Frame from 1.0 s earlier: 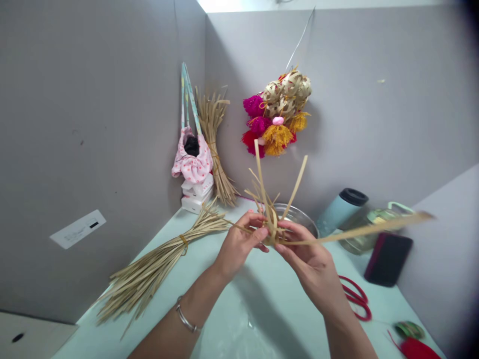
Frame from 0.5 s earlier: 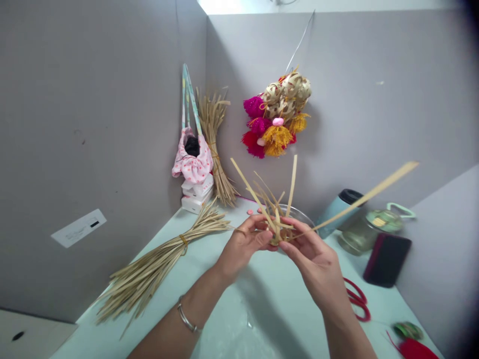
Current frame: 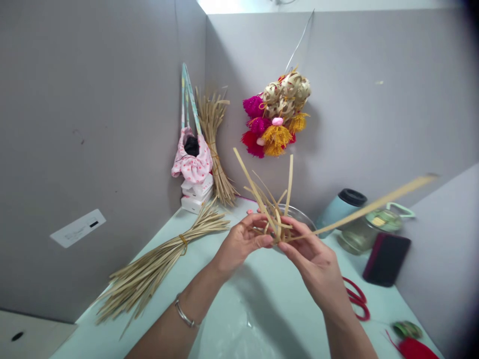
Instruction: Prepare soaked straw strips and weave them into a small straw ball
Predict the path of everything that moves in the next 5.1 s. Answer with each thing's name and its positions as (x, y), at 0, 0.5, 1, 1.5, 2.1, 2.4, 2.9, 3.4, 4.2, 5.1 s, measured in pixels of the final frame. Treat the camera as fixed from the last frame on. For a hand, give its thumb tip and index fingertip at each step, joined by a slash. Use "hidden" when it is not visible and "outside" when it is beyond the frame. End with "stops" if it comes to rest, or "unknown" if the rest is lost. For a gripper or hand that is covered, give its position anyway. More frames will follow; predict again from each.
left hand: (276, 239)/(274, 219) (278, 244)/(271, 216) (283, 242)/(270, 216) (277, 237)/(271, 210) (278, 241)/(272, 216) (280, 243)/(270, 223) (285, 251)/(274, 226) (288, 257)/(273, 229) (286, 253)/(274, 229) (271, 232)/(270, 230)
right hand: (281, 240)/(281, 218) (282, 240)/(282, 218) (286, 241)/(286, 218) (283, 239)/(283, 217) (283, 240)/(290, 219) (283, 239)/(291, 220) (288, 244)/(297, 228) (287, 246)/(298, 232) (285, 241)/(293, 213) (286, 246)/(292, 223)

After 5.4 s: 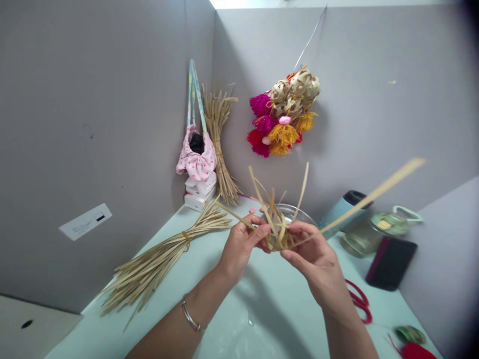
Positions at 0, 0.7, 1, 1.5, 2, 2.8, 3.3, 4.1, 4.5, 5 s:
partly woven straw ball: (278, 234) (281, 232) (281, 232) (281, 235) (283, 238) (285, 231) (285, 230) (280, 226) (285, 226) (279, 233)
left hand: (273, 224)/(267, 230) (277, 234)/(269, 229) (278, 234)/(268, 229) (279, 235)/(271, 231) (279, 236)/(271, 232) (284, 243)/(274, 229) (284, 239)/(275, 231) (273, 228)/(267, 220) (266, 222)/(256, 221) (274, 233)/(277, 230)
right hand: (282, 248)/(289, 228) (284, 246)/(292, 233) (285, 244)/(292, 230) (283, 248)/(295, 209) (282, 249)/(297, 210) (288, 240)/(295, 227) (288, 237)/(296, 227) (285, 240)/(296, 221) (289, 238)/(290, 228) (285, 247)/(278, 234)

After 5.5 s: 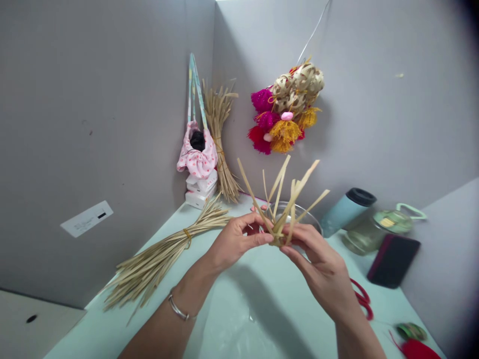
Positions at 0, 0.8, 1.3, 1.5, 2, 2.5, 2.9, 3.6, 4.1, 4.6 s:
left hand: (276, 238)/(272, 233) (284, 246)/(283, 244) (285, 248)/(284, 246) (285, 245)/(282, 245) (283, 247)/(284, 246) (282, 239)/(279, 242) (283, 241)/(283, 247) (277, 231)/(278, 233) (271, 232)/(270, 234) (275, 228)/(269, 221)
right hand: (284, 247)/(280, 235) (283, 243)/(282, 245) (286, 241)/(284, 248) (282, 244)/(282, 246) (284, 244)/(279, 239) (280, 242)/(279, 238) (282, 245)/(280, 243) (285, 241)/(286, 226) (283, 238)/(281, 223) (288, 234)/(283, 222)

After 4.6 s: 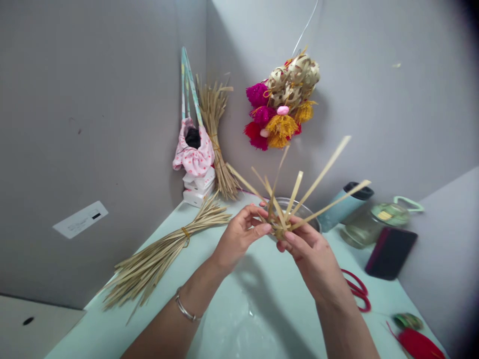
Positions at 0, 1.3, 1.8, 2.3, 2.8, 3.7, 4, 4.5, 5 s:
partly woven straw ball: (280, 226) (272, 225) (271, 228) (271, 230) (268, 230) (272, 233) (270, 228) (272, 229) (283, 221)
left hand: (271, 224)/(266, 217) (266, 223)/(259, 223) (271, 225)/(271, 221) (276, 230)/(272, 222) (270, 226)/(264, 226) (276, 227)/(273, 228) (271, 225)/(271, 215) (271, 233)/(270, 219) (269, 224)/(262, 206)
right hand: (284, 229)/(279, 218) (273, 234)/(277, 221) (270, 236)/(273, 222) (272, 236)/(270, 230) (272, 234)/(274, 236) (273, 232)/(278, 241) (274, 232)/(271, 228) (278, 233)/(273, 228) (292, 226)/(294, 214)

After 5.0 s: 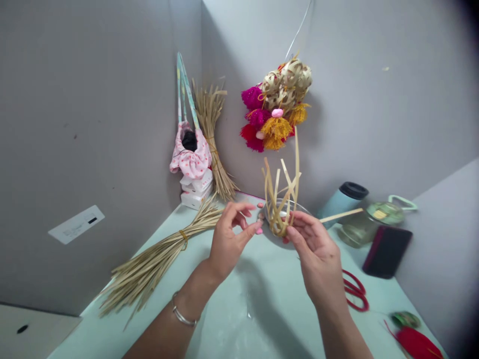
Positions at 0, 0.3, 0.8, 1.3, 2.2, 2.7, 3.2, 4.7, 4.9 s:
partly woven straw ball: (279, 221) (272, 222) (264, 220) (264, 228) (262, 227) (265, 232) (259, 226) (267, 224) (265, 227)
left hand: (265, 225)/(258, 207) (271, 228)/(274, 215) (260, 217)/(255, 220) (262, 223)/(250, 226) (262, 222)/(259, 222) (263, 222)/(261, 226) (253, 214)/(253, 210) (260, 220)/(254, 216) (260, 222)/(263, 223)
right hand: (288, 226)/(289, 214) (274, 234)/(282, 207) (279, 245)/(277, 223) (271, 234)/(274, 229) (263, 235)/(263, 227) (270, 228)/(263, 229) (271, 234)/(269, 220) (264, 231)/(270, 218) (263, 232)/(266, 220)

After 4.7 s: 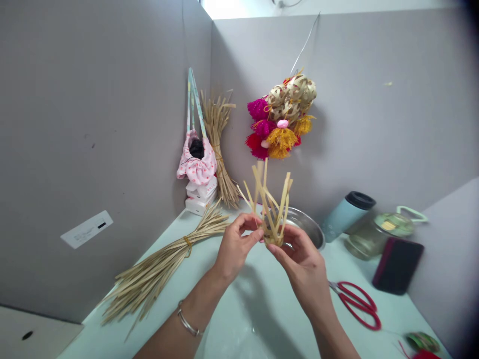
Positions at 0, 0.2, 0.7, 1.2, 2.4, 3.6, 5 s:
partly woven straw ball: (273, 234) (271, 237) (271, 239) (271, 244) (274, 240) (277, 230) (277, 233)
left hand: (267, 229)/(261, 225) (266, 232)/(270, 233) (272, 238)/(269, 240) (271, 235)/(263, 236) (274, 238)/(268, 209) (278, 242)/(270, 230) (280, 246)/(275, 227)
right hand: (271, 241)/(276, 228) (270, 242)/(273, 230) (272, 242)/(273, 240) (272, 244)/(275, 249) (274, 242)/(274, 246) (283, 240)/(286, 226) (285, 237)/(283, 234)

